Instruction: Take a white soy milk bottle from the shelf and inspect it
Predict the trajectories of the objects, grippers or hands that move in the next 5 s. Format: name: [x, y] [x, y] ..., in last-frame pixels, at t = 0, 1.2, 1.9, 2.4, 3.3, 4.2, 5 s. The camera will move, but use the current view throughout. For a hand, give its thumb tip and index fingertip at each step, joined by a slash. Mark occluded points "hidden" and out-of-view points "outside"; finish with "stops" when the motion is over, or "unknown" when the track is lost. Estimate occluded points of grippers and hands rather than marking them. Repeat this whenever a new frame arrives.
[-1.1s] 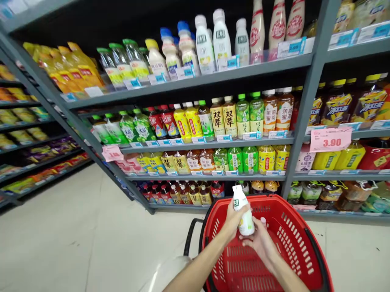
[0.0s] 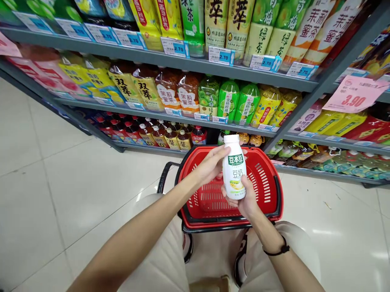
white soy milk bottle: [234, 168] [224, 158] [226, 161] [226, 162] [223, 162] [230, 162] [229, 168]
left hand: [233, 147]/[244, 146] [220, 136]/[229, 136] [224, 141]/[232, 141] [223, 141]/[232, 141] [224, 142]/[227, 144] [227, 145]/[228, 145] [228, 150]/[222, 152]
right hand: [241, 174]/[223, 180] [220, 179]/[223, 173] [226, 176]/[228, 174] [231, 174]/[224, 172] [223, 179]/[225, 174] [241, 171]/[223, 176] [240, 171]/[220, 192]

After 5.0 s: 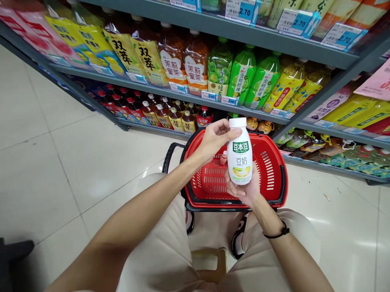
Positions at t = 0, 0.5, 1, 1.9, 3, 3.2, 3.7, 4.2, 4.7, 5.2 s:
left hand: [243, 130]/[233, 134] [242, 130]/[232, 134] [242, 131]/[231, 133] [241, 127]/[235, 134] [236, 120]/[231, 129] [236, 121]/[232, 129] [238, 122]/[232, 129] [236, 121]/[233, 130] [236, 120]/[232, 130] [240, 124]/[232, 130]
right hand: [250, 155]/[227, 176] [248, 157]/[228, 177] [246, 158]/[226, 172] [244, 158]/[226, 170] [251, 155]/[231, 171] [250, 155]/[232, 171] [250, 155]/[232, 171] [249, 156]/[230, 165] [250, 157]/[232, 159] [250, 157]/[232, 169]

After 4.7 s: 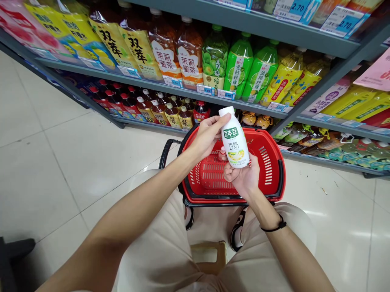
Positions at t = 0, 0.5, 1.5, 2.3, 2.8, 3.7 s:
white soy milk bottle: [233, 139] [234, 141] [235, 143] [227, 134] [227, 137] [225, 140]
left hand: [231, 114]/[227, 124] [235, 117]/[227, 124] [238, 121]/[231, 124] [220, 102]/[231, 113] [224, 100]/[238, 111] [225, 103]/[236, 114]
right hand: [246, 152]/[228, 154] [246, 152]/[229, 164] [248, 153]/[229, 163] [238, 154]/[229, 151] [228, 158]/[229, 153] [231, 159]/[224, 158]

